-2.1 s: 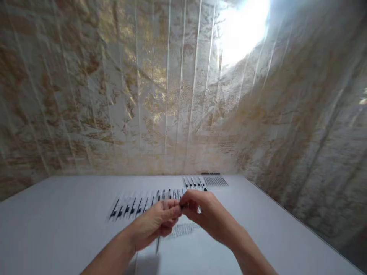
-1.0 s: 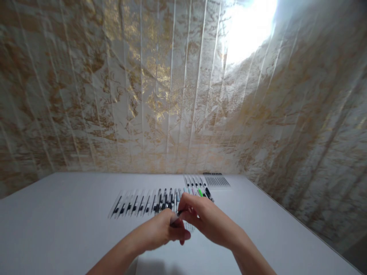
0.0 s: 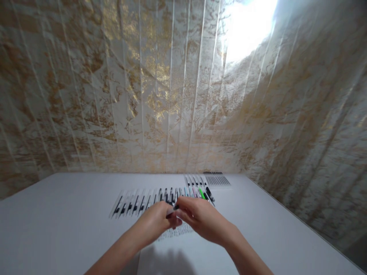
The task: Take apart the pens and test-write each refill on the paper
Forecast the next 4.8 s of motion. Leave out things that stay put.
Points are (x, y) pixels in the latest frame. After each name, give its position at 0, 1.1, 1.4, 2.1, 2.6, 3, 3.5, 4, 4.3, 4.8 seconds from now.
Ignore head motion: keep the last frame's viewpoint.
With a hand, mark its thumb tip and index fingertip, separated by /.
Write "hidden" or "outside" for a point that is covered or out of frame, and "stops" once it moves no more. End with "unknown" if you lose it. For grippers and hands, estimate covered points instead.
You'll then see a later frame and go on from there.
clear pen with black end cap: (173, 213) (174, 215) (174, 213) (188, 205) (212, 225) (215, 238) stops
sheet of paper with handwriting: (181, 252) (181, 252) (181, 252) (181, 252) (187, 258) (190, 265) (191, 268) stops
left hand: (180, 221)/(171, 229) (180, 224)/(170, 228) (178, 224)/(169, 227) (184, 217)/(182, 225) (168, 264)/(192, 246) (166, 268)/(190, 251) (166, 269)/(189, 251) stops
right hand: (180, 213)/(182, 218) (179, 209)/(180, 215) (180, 209)/(181, 216) (186, 194)/(188, 200) (200, 228)/(198, 226) (203, 238)/(203, 241) (202, 238)/(204, 243) stops

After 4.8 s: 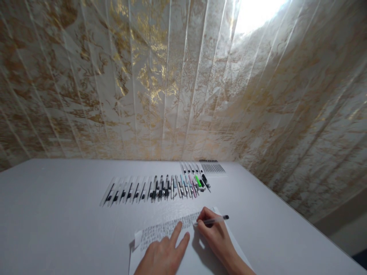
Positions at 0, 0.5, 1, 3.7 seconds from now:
clear pen with black end cap: (212, 220) (213, 220) (218, 217) (222, 167)
right hand: (200, 222)/(202, 226) (201, 223)/(202, 227) (201, 213)/(204, 219) (225, 171)/(225, 169)

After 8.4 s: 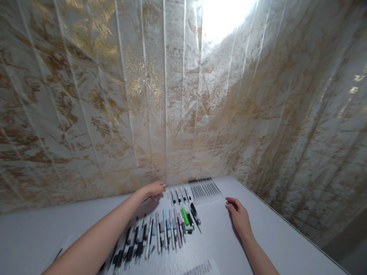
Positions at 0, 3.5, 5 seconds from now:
clear pen barrel: (162, 189) hidden outside
right hand: (229, 204)/(226, 200) outside outside

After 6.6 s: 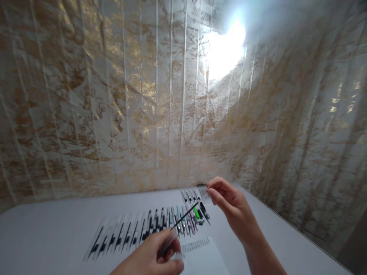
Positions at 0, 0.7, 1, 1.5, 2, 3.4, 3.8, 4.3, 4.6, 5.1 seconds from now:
clear pen barrel: (167, 244) (165, 236) (153, 245) (155, 251) (149, 248) (164, 232) (164, 232) (164, 236) stops
black ink refill: (185, 216) (174, 223) hidden hidden hidden hidden hidden hidden hidden hidden
small black pen end cap: hidden hidden (163, 228) (163, 227) (166, 221) (168, 225) hidden hidden hidden hidden
left hand: (184, 265)/(177, 258) (182, 240)/(176, 244) (163, 209)/(165, 222) (163, 211)/(164, 222) (164, 212)/(162, 220) (166, 236)/(170, 248) (163, 235)/(167, 248) (162, 241)/(167, 253) (164, 239)/(168, 251) (164, 239)/(170, 249)
right hand: (207, 189)/(208, 197) (182, 210)/(179, 211) (172, 227)/(170, 230) (168, 229)/(165, 231) (167, 225)/(166, 226) (169, 230)/(169, 234) (164, 222)/(169, 238) (166, 223)/(172, 241) (168, 224)/(174, 239) (169, 226)/(173, 236)

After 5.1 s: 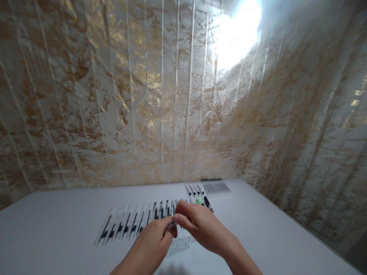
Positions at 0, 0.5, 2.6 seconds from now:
clear pen barrel: (170, 226) (171, 226) (210, 241)
right hand: (175, 217)/(179, 227) (173, 221)/(179, 232) (193, 245)/(195, 251)

